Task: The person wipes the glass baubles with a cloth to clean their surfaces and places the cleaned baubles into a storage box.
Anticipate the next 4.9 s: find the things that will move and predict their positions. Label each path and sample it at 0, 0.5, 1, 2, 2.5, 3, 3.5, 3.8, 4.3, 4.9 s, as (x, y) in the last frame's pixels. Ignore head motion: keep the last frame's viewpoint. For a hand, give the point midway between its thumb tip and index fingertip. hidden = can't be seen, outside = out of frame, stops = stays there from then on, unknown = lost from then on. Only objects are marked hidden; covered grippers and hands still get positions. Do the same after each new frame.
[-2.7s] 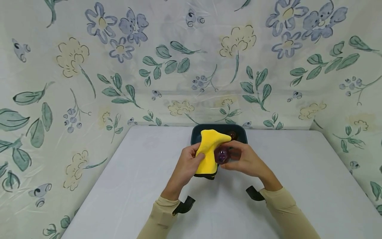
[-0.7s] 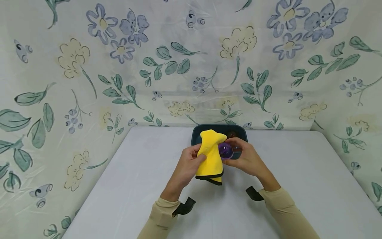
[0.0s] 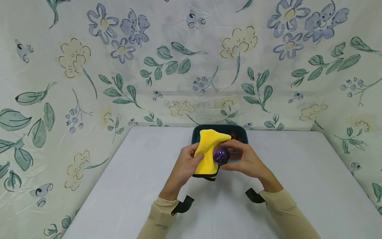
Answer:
yellow cloth with black trim: (208, 153) (212, 158) (213, 158) (210, 154) (208, 157) (209, 161) (207, 171) (197, 176) (190, 181) (189, 182)
purple glass bauble: (221, 155) (223, 148) (225, 147) (224, 153) (220, 155) (220, 153) (223, 146) (225, 139) (220, 129) (216, 129)
left hand: (197, 148) (200, 151) (202, 152) (199, 148) (197, 149) (197, 153) (191, 161) (179, 167) (167, 172) (165, 177)
right hand: (210, 156) (212, 149) (214, 147) (213, 154) (211, 156) (212, 153) (215, 147) (216, 140) (211, 129) (207, 129)

